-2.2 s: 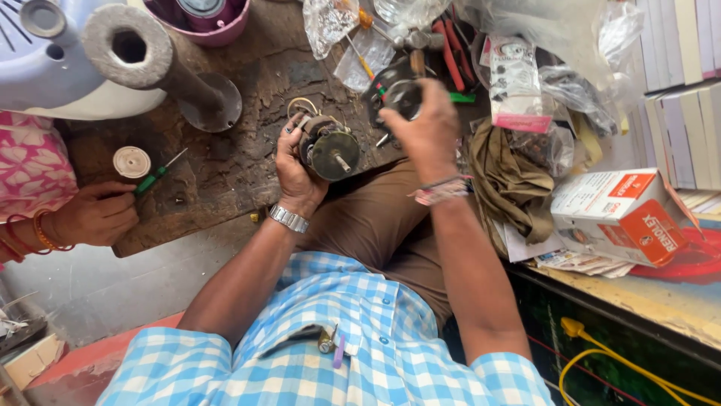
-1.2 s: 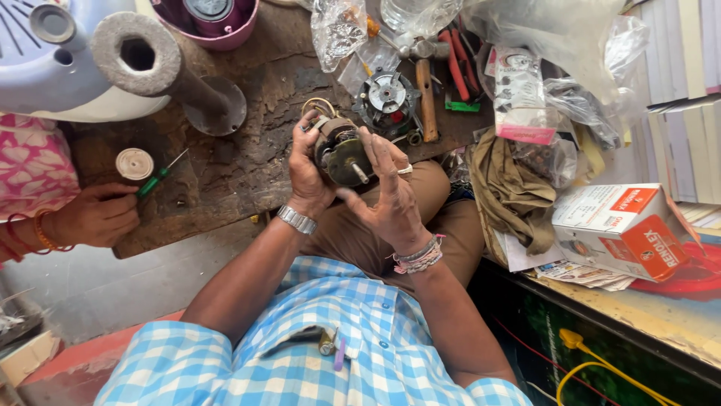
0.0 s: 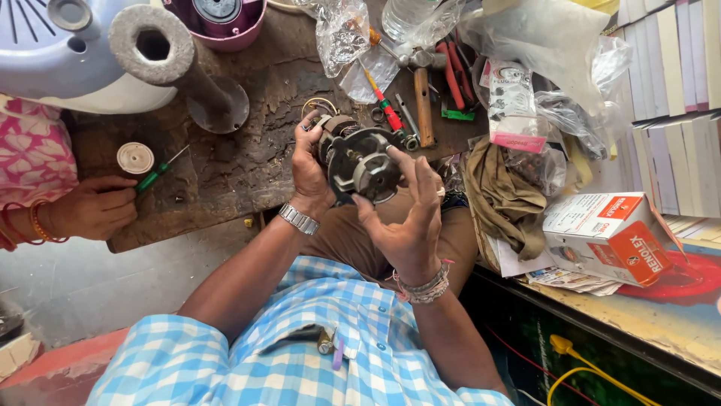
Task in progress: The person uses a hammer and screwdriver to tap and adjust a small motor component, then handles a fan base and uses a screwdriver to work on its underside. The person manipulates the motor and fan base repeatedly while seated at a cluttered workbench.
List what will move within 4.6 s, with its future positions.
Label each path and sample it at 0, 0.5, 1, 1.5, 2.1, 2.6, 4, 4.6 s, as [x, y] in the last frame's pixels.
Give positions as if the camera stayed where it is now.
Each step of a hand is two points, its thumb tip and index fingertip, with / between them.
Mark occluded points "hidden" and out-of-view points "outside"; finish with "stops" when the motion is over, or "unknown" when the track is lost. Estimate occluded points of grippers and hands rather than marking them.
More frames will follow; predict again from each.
small electric motor with wires: [341, 143] [345, 146] [352, 146] [352, 146] [348, 135] [315, 124] [343, 121] [339, 118]
black and silver motor end bracket: [368, 169] [364, 169] [371, 172] [370, 169] [372, 140] [323, 109] [356, 111] [347, 105]
left hand: [312, 127]/[319, 109] [318, 131]/[325, 111] [325, 132]/[329, 109] [332, 129]/[325, 106] [328, 143]/[308, 102] [281, 122]/[297, 83] [314, 113]/[334, 91] [304, 109]/[336, 94]
right hand: [357, 193]/[421, 155] [356, 196]/[409, 155] [367, 200]/[408, 163] [361, 197]/[399, 155] [365, 162]/[417, 112] [390, 125]/[422, 83] [384, 145]/[380, 133] [374, 134]/[372, 124]

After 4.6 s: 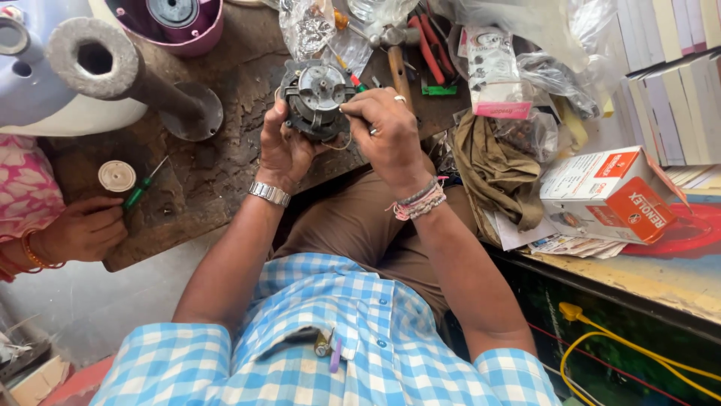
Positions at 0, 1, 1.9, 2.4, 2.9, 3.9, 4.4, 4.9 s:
small electric motor with wires: [314, 106] [316, 106] [323, 97] [328, 101] stops
black and silver motor end bracket: [320, 91] [322, 96] [327, 88] [332, 91] [326, 95] [332, 97] stops
wooden-handled ball-peen hammer: [397, 65] [397, 65] [401, 61] [369, 103] [347, 123] [363, 117] [361, 116] [375, 101]
left hand: [275, 102]/[309, 83] [303, 134]/[258, 93] [349, 113]/[298, 48] [354, 115]/[291, 49] [348, 119]/[287, 53] [351, 118]/[283, 52] [354, 119]/[287, 56] [351, 116]/[300, 57]
right hand: [350, 118]/[346, 107] [316, 142]/[337, 54] [406, 85]/[412, 45] [392, 154]/[396, 111] [369, 162]/[368, 123] [380, 163]/[387, 121] [381, 160]/[384, 123] [387, 147]/[394, 108]

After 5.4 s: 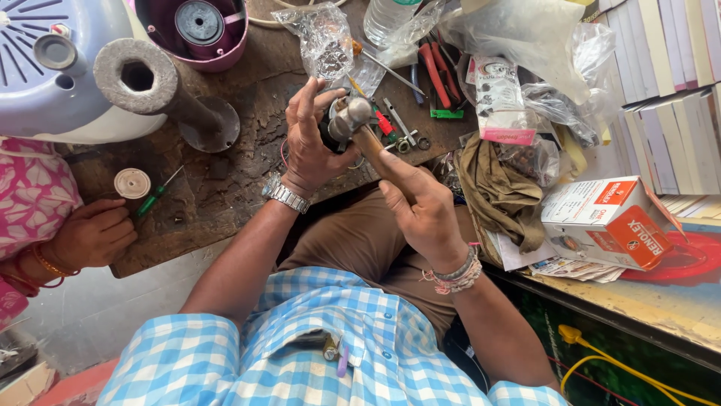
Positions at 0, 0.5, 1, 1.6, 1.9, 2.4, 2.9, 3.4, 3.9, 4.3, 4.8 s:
wooden-handled ball-peen hammer: [370, 144] [392, 127] [370, 145] [396, 130] [370, 144] [398, 118] [383, 122] [414, 137] [389, 150] [402, 112] [382, 120]
right hand: [383, 186]/[387, 150] [396, 164]/[403, 132] [382, 185]/[387, 153] [402, 176]/[413, 144] [378, 184]/[385, 152] [403, 163]/[417, 129] [391, 158]/[398, 126] [421, 175]/[433, 144] [404, 188]/[410, 160] [409, 154]/[422, 121] [392, 153]/[398, 125]

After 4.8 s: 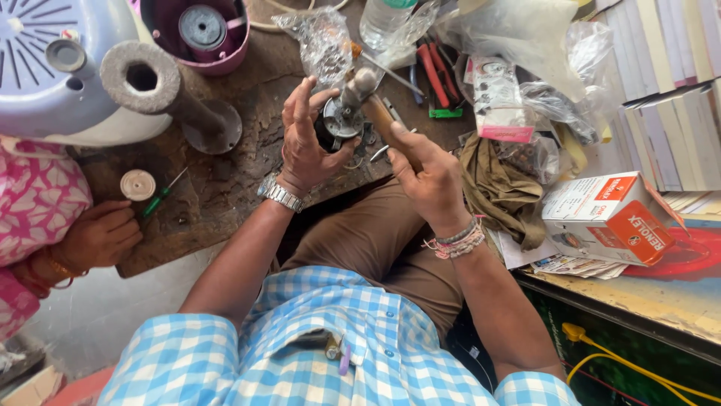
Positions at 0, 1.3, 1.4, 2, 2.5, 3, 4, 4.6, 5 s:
small electric motor with wires: [337, 126] [341, 126] [341, 125] [335, 123] [343, 121] [345, 142] [331, 125] [324, 101] [327, 82]
black and silver motor end bracket: [342, 117] [347, 117] [347, 116] [340, 113] [351, 113] [372, 144] [355, 145] [344, 115] [347, 95]
wooden-handled ball-peen hammer: [381, 118] [392, 126] [397, 125] [435, 86] [435, 96] stops
left hand: [355, 136]/[307, 82] [361, 137]/[314, 82] [361, 136]/[314, 83] [358, 138]/[310, 83] [321, 162]/[270, 113] [315, 131]/[348, 141] [317, 115]/[295, 95] [294, 83]/[295, 85] [299, 60]/[300, 67]
right hand: [391, 151]/[397, 123] [398, 162]/[407, 137] [404, 162]/[413, 137] [432, 114]/[438, 86] [348, 152]/[357, 78] [374, 180]/[367, 110] [328, 175]/[378, 109] [322, 134]/[362, 89] [333, 98]/[354, 67]

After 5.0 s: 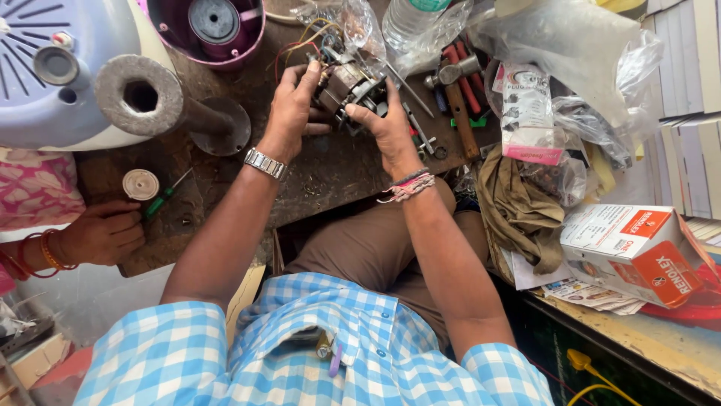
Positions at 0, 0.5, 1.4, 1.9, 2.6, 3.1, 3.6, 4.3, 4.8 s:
flanged metal pipe stand: [184, 112] [184, 112] [184, 112] [184, 112] [184, 112] [184, 112] [184, 112] [188, 107] [268, 17]
small dark metal piece: hidden hidden hidden hidden hidden hidden [335, 181] [402, 199] [391, 247]
left hand: [314, 62]/[315, 66] [314, 114]/[286, 88] [318, 218]/[297, 166] [318, 209]/[287, 171] [319, 212]/[288, 173] [279, 189]/[264, 163] [281, 185]/[267, 159] [225, 89]/[194, 78] outside
right hand: [349, 108]/[374, 69] [409, 166]/[423, 139] [457, 252]/[465, 237] [355, 211]/[360, 203] [359, 216]/[361, 204] [303, 192]/[298, 178] [331, 187]/[330, 177] [387, 198]/[391, 188] [379, 246]/[379, 237]

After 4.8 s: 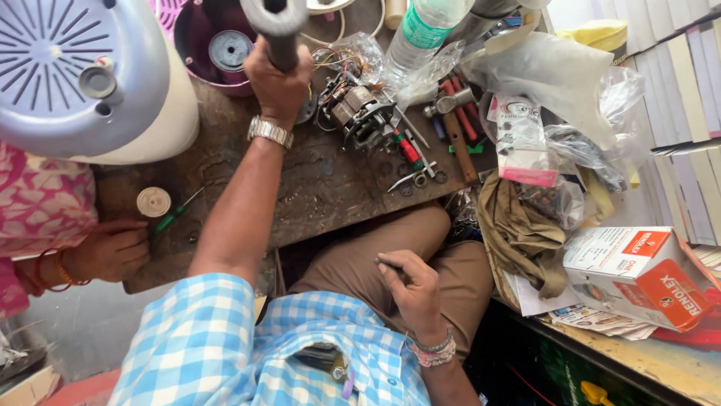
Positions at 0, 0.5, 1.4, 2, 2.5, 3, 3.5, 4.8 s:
flanged metal pipe stand: [283, 54] [309, 27] [309, 42] [309, 42] [309, 42] [309, 42] hidden hidden
lavender and white vented appliance base: [85, 70] [85, 70] [85, 81] [211, 141] [304, 182] [287, 162] [282, 163] [281, 164]
orange-handled screwdriver: [390, 101] hidden hidden hidden hidden hidden hidden [429, 145]
small dark metal piece: [393, 267] [386, 260] [371, 275] hidden hidden hidden hidden hidden
left hand: [309, 36]/[298, 28] [326, 9]/outside [140, 84]/[112, 74] [136, 142]/[138, 129] [258, 190]/[258, 170] [233, 137]/[212, 127] [142, 90]/[139, 82] [299, 240]/[278, 231]
right hand: [381, 266]/[381, 257] [375, 259]/[374, 251] [360, 276]/[358, 266] [301, 214]/[322, 151] [350, 271]/[376, 196] [309, 269]/[369, 188] [348, 251]/[373, 206] [454, 170]/[463, 169]

